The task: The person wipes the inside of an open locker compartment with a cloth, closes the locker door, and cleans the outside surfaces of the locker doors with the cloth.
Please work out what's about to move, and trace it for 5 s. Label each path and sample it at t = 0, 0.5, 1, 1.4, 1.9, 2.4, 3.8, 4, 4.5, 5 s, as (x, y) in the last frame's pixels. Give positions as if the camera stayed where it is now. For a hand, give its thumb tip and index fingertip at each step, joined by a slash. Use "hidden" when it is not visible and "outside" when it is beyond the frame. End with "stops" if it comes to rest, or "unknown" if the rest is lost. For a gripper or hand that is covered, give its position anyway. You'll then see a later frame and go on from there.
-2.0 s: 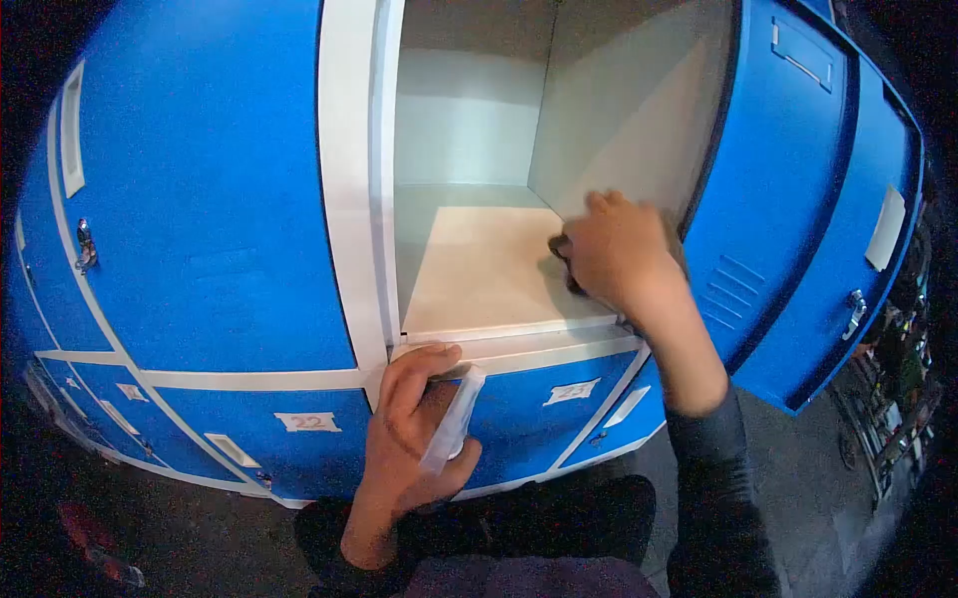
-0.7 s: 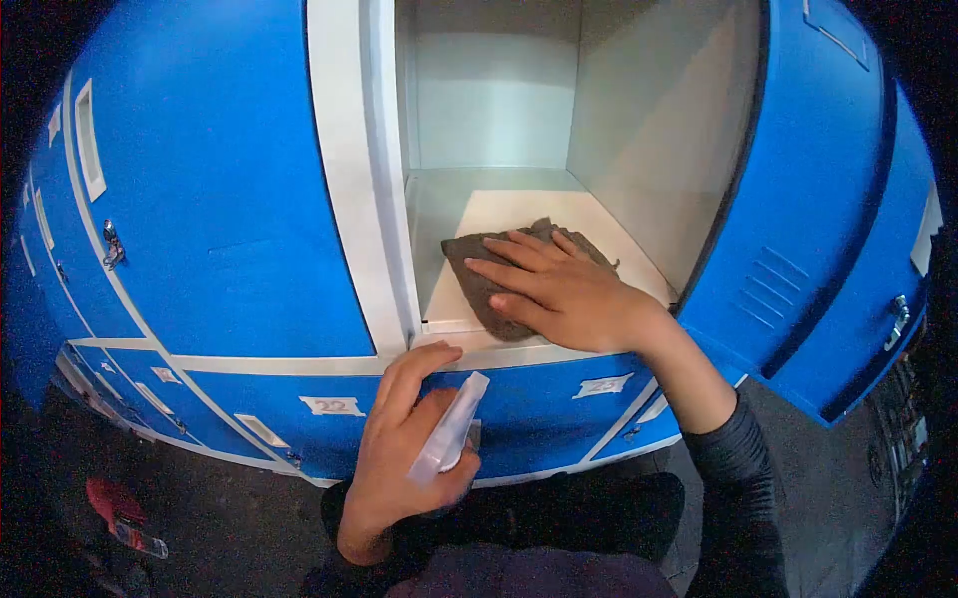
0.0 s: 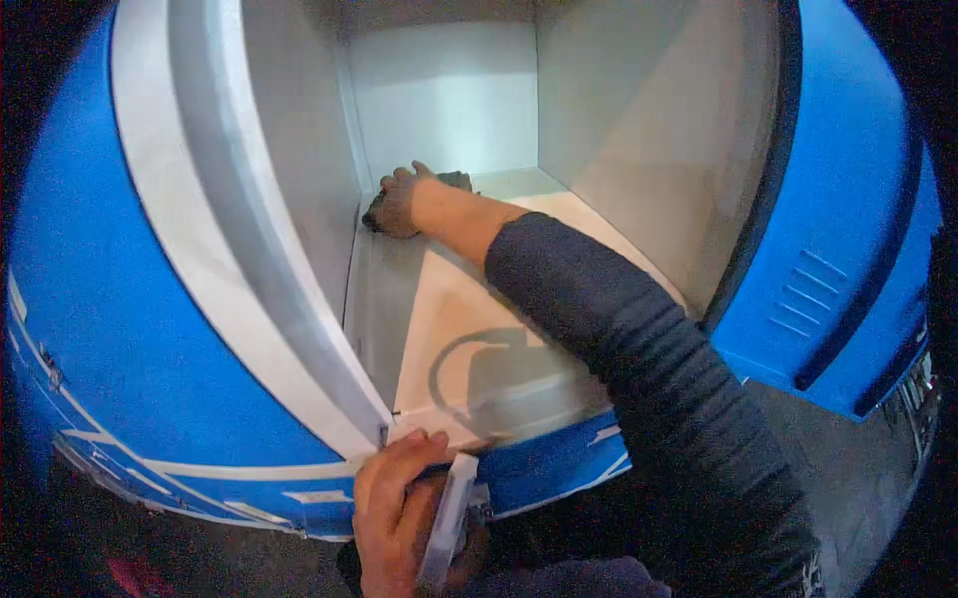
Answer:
dark grey cleaning cloth: (419, 194) (469, 182) (524, 193) (558, 290) (468, 230) (507, 328) (739, 452) (667, 393) (532, 427) (645, 392)
clear plastic spray bottle: (452, 523) (454, 521) (454, 514) (456, 517) (455, 517) (441, 549) (497, 561) (520, 547) (542, 546) (541, 545)
left hand: (437, 486)/(440, 461) (440, 488)/(435, 451) (454, 500)/(446, 461) (470, 525)/(456, 478) (467, 517)/(452, 471) (466, 551)/(450, 509) (516, 559)/(489, 509) (532, 546)/(523, 509) (553, 552)/(547, 518) (553, 553)/(552, 531)
right hand: (378, 224)/(377, 213) (468, 190)/(480, 180) (507, 202)/(533, 196) (555, 322)/(564, 266) (432, 253)/(453, 231) (441, 385)/(441, 336) (736, 511)/(730, 443) (621, 434)/(677, 373) (483, 472)/(453, 452) (614, 423)/(602, 405)

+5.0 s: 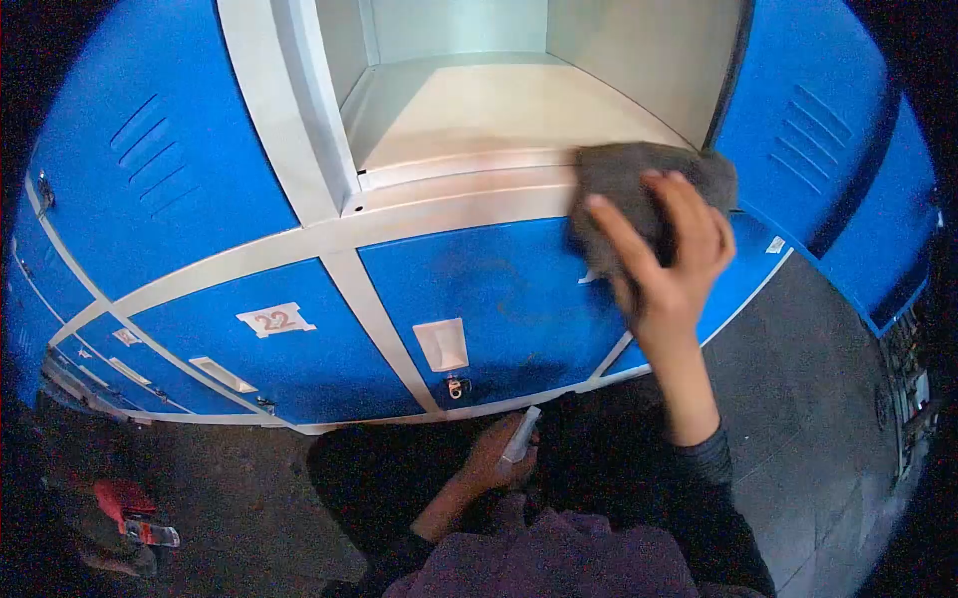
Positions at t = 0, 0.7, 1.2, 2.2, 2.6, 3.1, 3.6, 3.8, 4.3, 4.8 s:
dark grey cleaning cloth: (641, 202) (485, 182) (528, 184) (447, 189) (560, 200) (442, 205) (590, 203) (499, 195) (561, 193) (475, 199)
right hand: (607, 245)/(592, 204) (444, 275)/(397, 252) (479, 261)/(461, 239) (394, 265)/(339, 247) (521, 292)/(496, 216) (382, 277)/(322, 249) (562, 233)/(545, 190) (444, 241)/(415, 200) (502, 216)/(511, 172) (384, 243)/(396, 200)

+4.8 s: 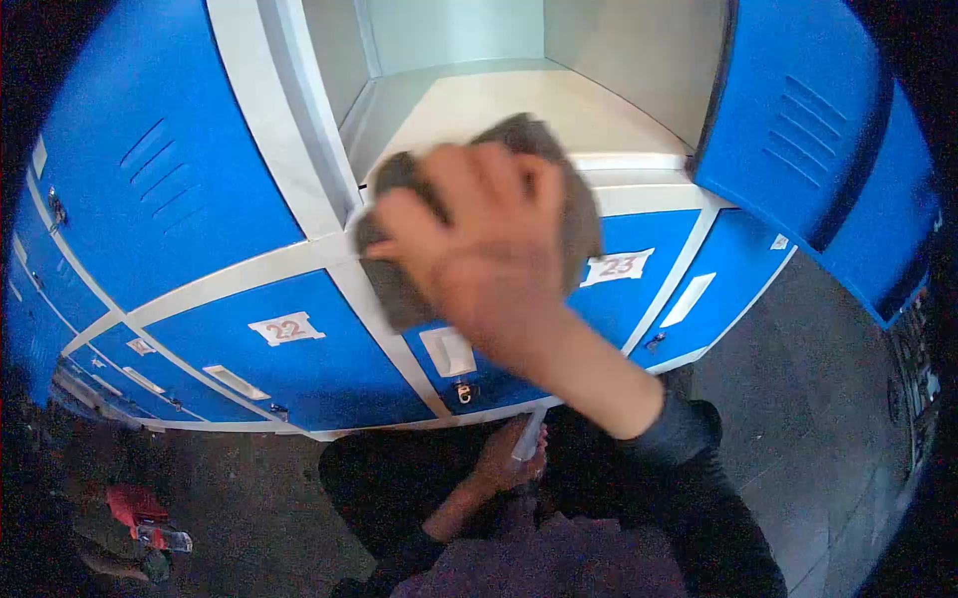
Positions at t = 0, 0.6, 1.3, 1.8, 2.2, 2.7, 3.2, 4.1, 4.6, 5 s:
dark grey cleaning cloth: (472, 209) (556, 211) (613, 200) (570, 195) (662, 197) (565, 181) (650, 191) (646, 193) (667, 190) (618, 192)
right hand: (387, 254)/(396, 213) (517, 217)/(547, 183) (598, 206)/(616, 159) (544, 211)/(555, 157) (649, 205)/(693, 139) (546, 195)/(565, 99) (663, 206)/(678, 127) (666, 214)/(669, 125) (679, 218)/(689, 123) (632, 209)/(629, 116)

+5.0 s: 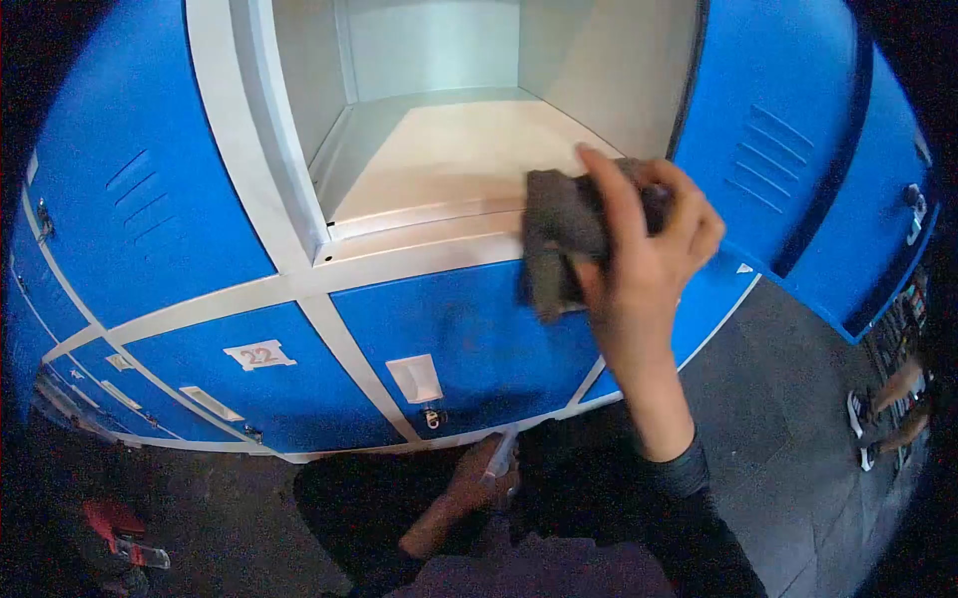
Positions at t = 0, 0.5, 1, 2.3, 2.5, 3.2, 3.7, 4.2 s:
dark grey cleaning cloth: (575, 232) (641, 233) (493, 246) (637, 242) (599, 248) (605, 257) (467, 262) (484, 263)
right hand: (590, 246)/(587, 160) (657, 259)/(668, 171) (521, 268)/(486, 174) (668, 262)/(667, 165) (632, 271)/(621, 164) (630, 271)/(627, 167) (501, 259)/(480, 176) (488, 279)/(484, 225)

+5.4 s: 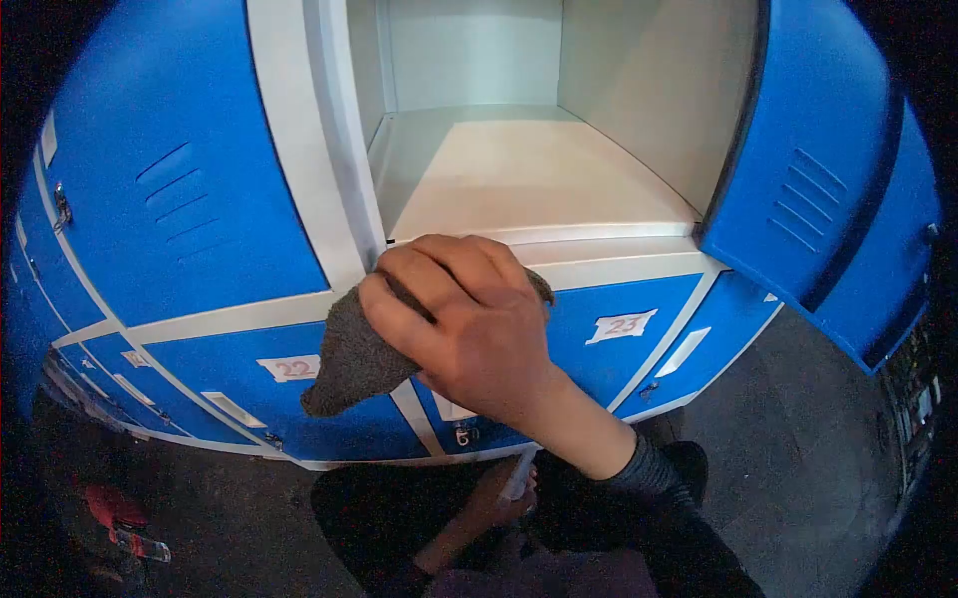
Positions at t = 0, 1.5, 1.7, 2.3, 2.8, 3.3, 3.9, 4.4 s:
dark grey cleaning cloth: (382, 341) (575, 304) (634, 292) (594, 294) (654, 294) (660, 279) (620, 379) (661, 280)
right hand: (399, 325)/(364, 287) (607, 301)/(604, 249) (653, 309)/(659, 248) (621, 311)/(617, 242) (676, 303)/(686, 253) (696, 271)/(688, 225) (650, 374)/(645, 340) (694, 287)/(690, 236)

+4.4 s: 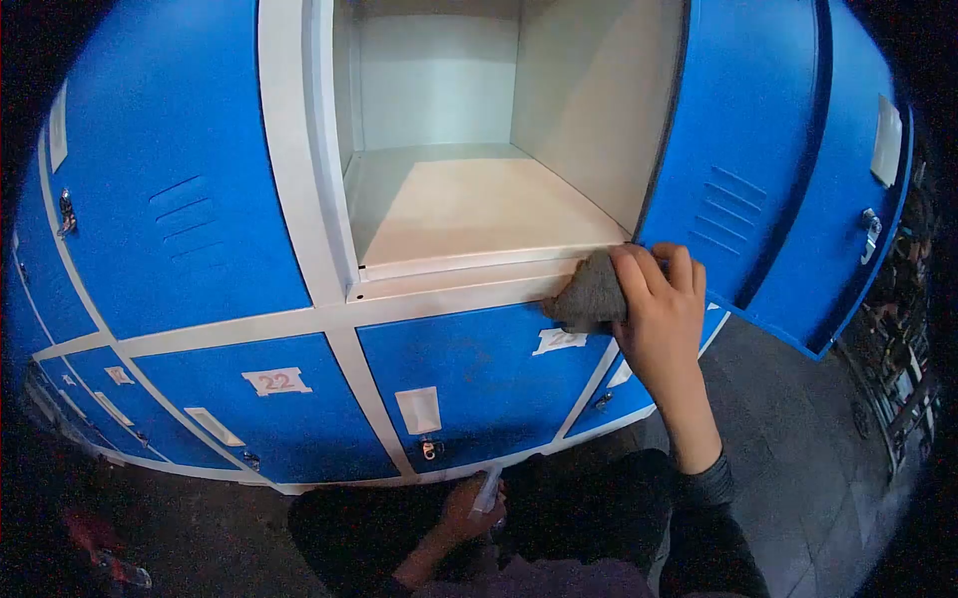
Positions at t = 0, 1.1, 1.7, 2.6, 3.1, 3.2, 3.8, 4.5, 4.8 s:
dark grey cleaning cloth: (593, 292) (758, 429) (616, 488) (630, 397) (612, 467) (606, 464) (581, 461) (589, 456) (640, 428)
clear plastic spray bottle: (486, 495) (492, 497) (493, 489) (498, 472) (501, 460) (525, 448) (515, 331) (562, 370) (600, 414)
blue locker door number 20: (786, 149) (815, 130) outside (522, 20) stops
left hand: (504, 504)/(498, 481) (503, 507)/(504, 490) (474, 482)/(488, 490) (506, 503)/(495, 468) (507, 446)/(487, 414) (545, 447)/(524, 382) (554, 319)/(428, 148) (589, 362)/(534, 178) (624, 410)/(610, 240)
right hand: (624, 296)/(614, 252) (785, 430)/(762, 393) (614, 498)/(646, 397) (654, 380)/(614, 340) (613, 430)/(584, 415) (611, 429)/(582, 413) (609, 430)/(583, 414) (619, 436)/(596, 420) (695, 425)/(666, 393)

